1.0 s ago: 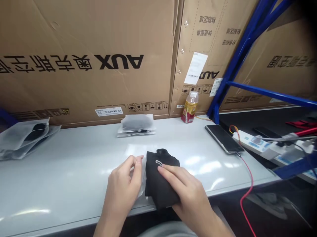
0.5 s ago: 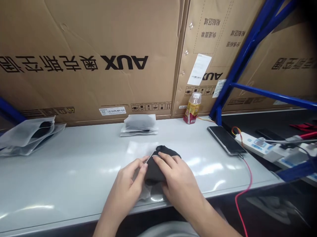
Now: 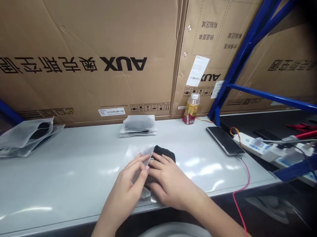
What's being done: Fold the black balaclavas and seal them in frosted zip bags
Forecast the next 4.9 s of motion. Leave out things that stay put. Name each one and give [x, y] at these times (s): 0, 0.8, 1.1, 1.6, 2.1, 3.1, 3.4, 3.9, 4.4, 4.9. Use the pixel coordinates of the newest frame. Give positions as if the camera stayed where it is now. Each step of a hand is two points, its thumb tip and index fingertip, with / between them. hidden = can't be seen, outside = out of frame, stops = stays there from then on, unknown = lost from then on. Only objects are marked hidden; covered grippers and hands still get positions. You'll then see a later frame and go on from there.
black balaclava: [159, 165] [149, 177] [148, 173] [148, 178] [150, 169] [154, 161] [154, 162] [155, 164] stops
frosted zip bag: [139, 170] [135, 179] [138, 163] [144, 166] [149, 162] [153, 161] [153, 164] [154, 165] [154, 169] [154, 169]
left hand: [149, 167]/[149, 177] [144, 175]/[143, 152] [139, 179]/[142, 159] [145, 205]/[147, 163] [138, 181]/[148, 162] [138, 172]/[144, 169] [138, 185]/[150, 179] [155, 160]/[157, 146] [151, 158]/[157, 151] [152, 161]/[158, 151]
right hand: [149, 186]/[138, 172] [142, 192]/[137, 186] [148, 181]/[142, 162] [162, 182]/[154, 163] [167, 170]/[156, 161] [177, 168]/[168, 165] [184, 169]/[176, 167] [159, 177]/[148, 167] [152, 190]/[146, 193] [146, 190]/[145, 197]

